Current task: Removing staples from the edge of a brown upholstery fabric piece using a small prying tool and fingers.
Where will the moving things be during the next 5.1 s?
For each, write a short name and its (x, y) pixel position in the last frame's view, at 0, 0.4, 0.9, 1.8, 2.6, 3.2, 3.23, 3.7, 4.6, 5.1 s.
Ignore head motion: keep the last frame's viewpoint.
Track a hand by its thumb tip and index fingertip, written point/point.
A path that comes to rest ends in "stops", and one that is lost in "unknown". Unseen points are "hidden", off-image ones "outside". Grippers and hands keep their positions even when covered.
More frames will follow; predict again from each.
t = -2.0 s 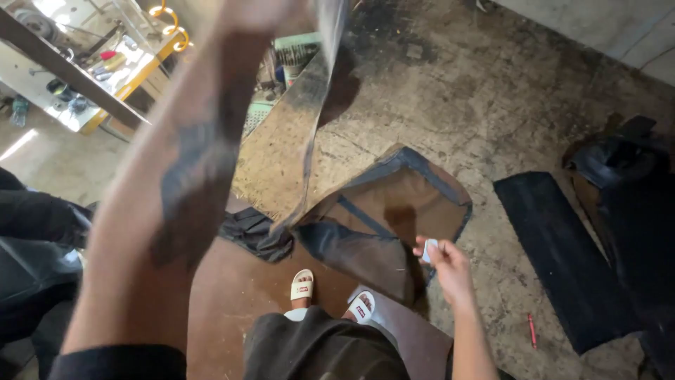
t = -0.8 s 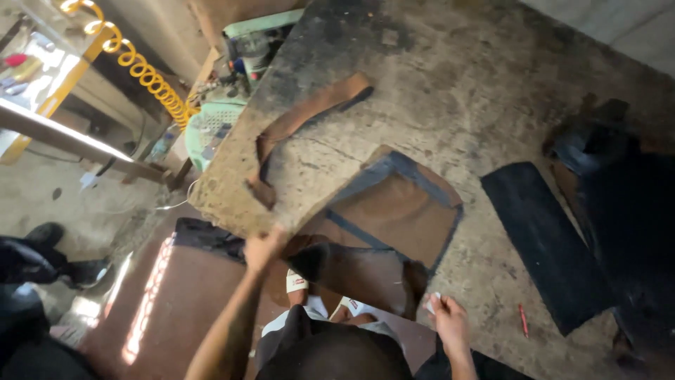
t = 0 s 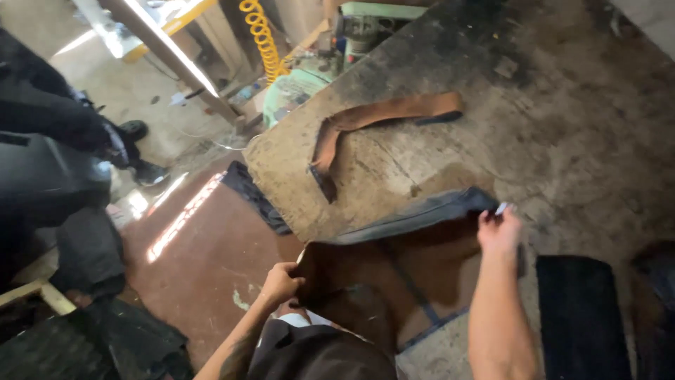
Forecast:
large brown upholstery cover with black trim: (401, 269) (431, 233) (459, 220) (455, 232) (405, 220) (418, 227) (419, 227) (433, 232) (423, 258) (435, 257)
small white blade tool: (501, 209) (593, 246) (393, 360) (430, 348) (443, 363) (498, 277) (507, 275) (522, 282) outside (435, 351)
left hand: (303, 278)/(303, 270) (320, 195)/(318, 195) (545, 244)/(602, 231) (404, 323)/(407, 312) (346, 298)/(346, 286) (341, 285)/(334, 261) (340, 279)/(327, 256) (338, 247)/(348, 239) (397, 313)/(402, 313) (438, 340)/(452, 318)
right hand: (515, 207)/(505, 208) (598, 244)/(599, 237) (408, 363)/(402, 359) (426, 349)/(430, 347) (442, 363)/(440, 362) (489, 278)/(497, 275) (497, 274)/(506, 271) (519, 283)/(524, 286) outside (429, 353)/(436, 350)

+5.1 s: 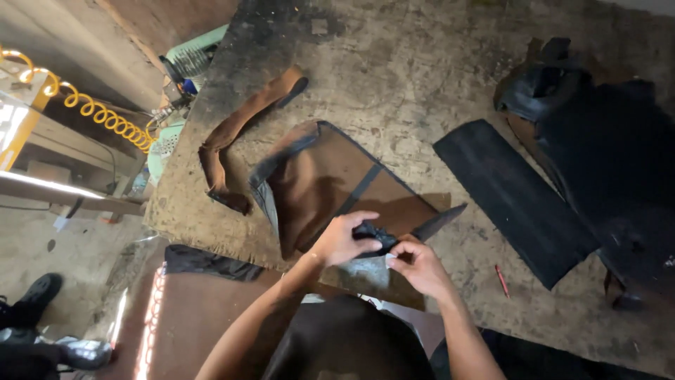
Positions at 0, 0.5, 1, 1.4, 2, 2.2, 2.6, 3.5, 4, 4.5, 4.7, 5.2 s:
large brown upholstery cover with black trim: (348, 192) (339, 193) (339, 197) (347, 203) stops
small white blade tool: (390, 260) (402, 239) (403, 271) (410, 286) (408, 293) (408, 292) (401, 279) (402, 276) (402, 284) (398, 286) stops
left hand: (376, 246)/(377, 223) (377, 231)/(379, 224) (375, 262)/(376, 265) (383, 277)/(386, 273) (380, 282)/(386, 282) (383, 281)/(382, 276) (383, 275)/(376, 278) (381, 278)/(386, 277) (382, 280)/(382, 282) (381, 278)/(378, 274) stops
right hand: (387, 265)/(390, 259) (395, 242)/(397, 239) (398, 268)/(399, 271) (409, 286)/(405, 288) (408, 292)/(405, 294) (405, 291)/(403, 294) (394, 280)/(398, 286) (398, 274)/(397, 281) (401, 281)/(402, 289) (395, 283)/(397, 292) stops

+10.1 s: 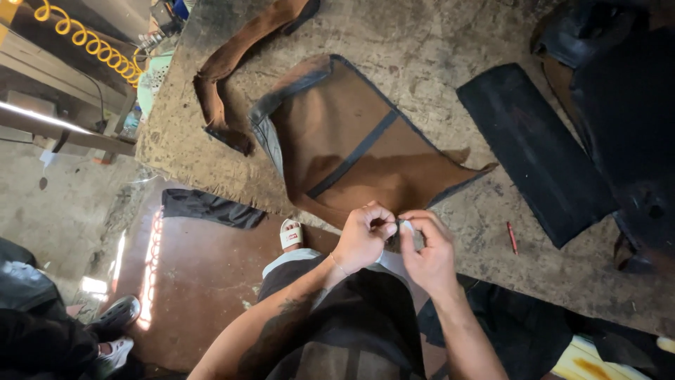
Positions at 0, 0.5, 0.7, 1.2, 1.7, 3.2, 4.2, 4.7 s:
small white blade tool: (406, 227) (408, 232) (408, 234) (417, 223) (414, 229) (406, 234) (420, 236) (422, 246)
right hand: (403, 224)/(404, 233) (406, 226)/(407, 235) (404, 230)/(407, 238) (417, 220)/(416, 228) (411, 227)/(414, 237) (405, 232)/(406, 239) (417, 232)/(416, 239) (428, 239)/(425, 245)

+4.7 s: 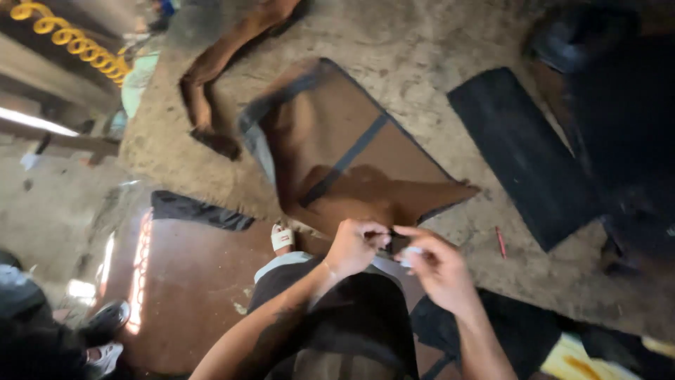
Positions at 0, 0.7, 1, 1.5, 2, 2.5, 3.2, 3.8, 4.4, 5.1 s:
large brown upholstery cover with black trim: (345, 150) (344, 149) (347, 149) (346, 150) (347, 152) (353, 171) (374, 147) stops
small white blade tool: (409, 254) (397, 237) (391, 243) (392, 241) (410, 251) (437, 242) (512, 125) (422, 241) (425, 240) (419, 240)
left hand: (388, 236)/(389, 233) (386, 242)/(385, 237) (380, 239)/(380, 236) (378, 238)/(378, 235) (376, 242)/(378, 237) (360, 269)/(370, 273) (416, 242)/(422, 239) (408, 239)/(413, 235) (407, 240)/(411, 236) (398, 241)/(404, 238)
right hand: (415, 248)/(412, 253) (396, 237)/(397, 247) (391, 240)/(392, 249) (391, 239)/(393, 248) (407, 251)/(408, 255) (441, 241)/(445, 242) (509, 126)/(512, 125) (423, 239)/(424, 241) (425, 237)/(424, 242) (419, 239)/(421, 244)

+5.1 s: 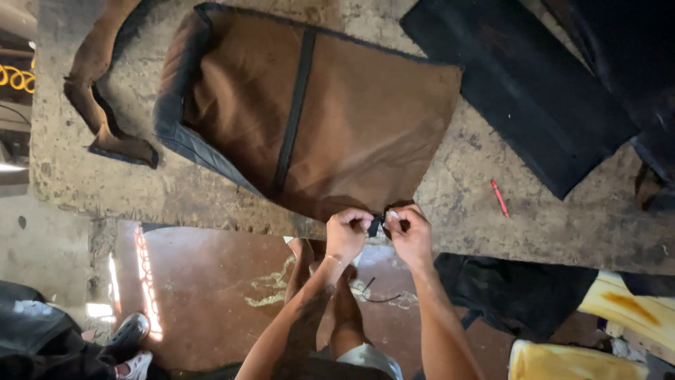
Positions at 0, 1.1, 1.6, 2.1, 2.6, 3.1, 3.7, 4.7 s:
small white blade tool: (391, 217) (390, 222) (377, 215) (376, 220) (377, 222) (366, 220) (367, 214) (353, 214)
left hand: (368, 221)/(373, 217) (343, 219)/(352, 206) (360, 219)/(360, 220) (359, 212)/(358, 210) (349, 215)/(348, 211) (342, 216)/(341, 211) (346, 213)/(345, 211) (309, 216)/(307, 212)
right hand: (391, 216)/(394, 221) (388, 221)/(391, 223) (376, 212)/(379, 212) (376, 216)/(377, 220) (376, 218)/(381, 222) (366, 217)/(373, 220) (370, 211)/(374, 211) (352, 214)/(360, 214)

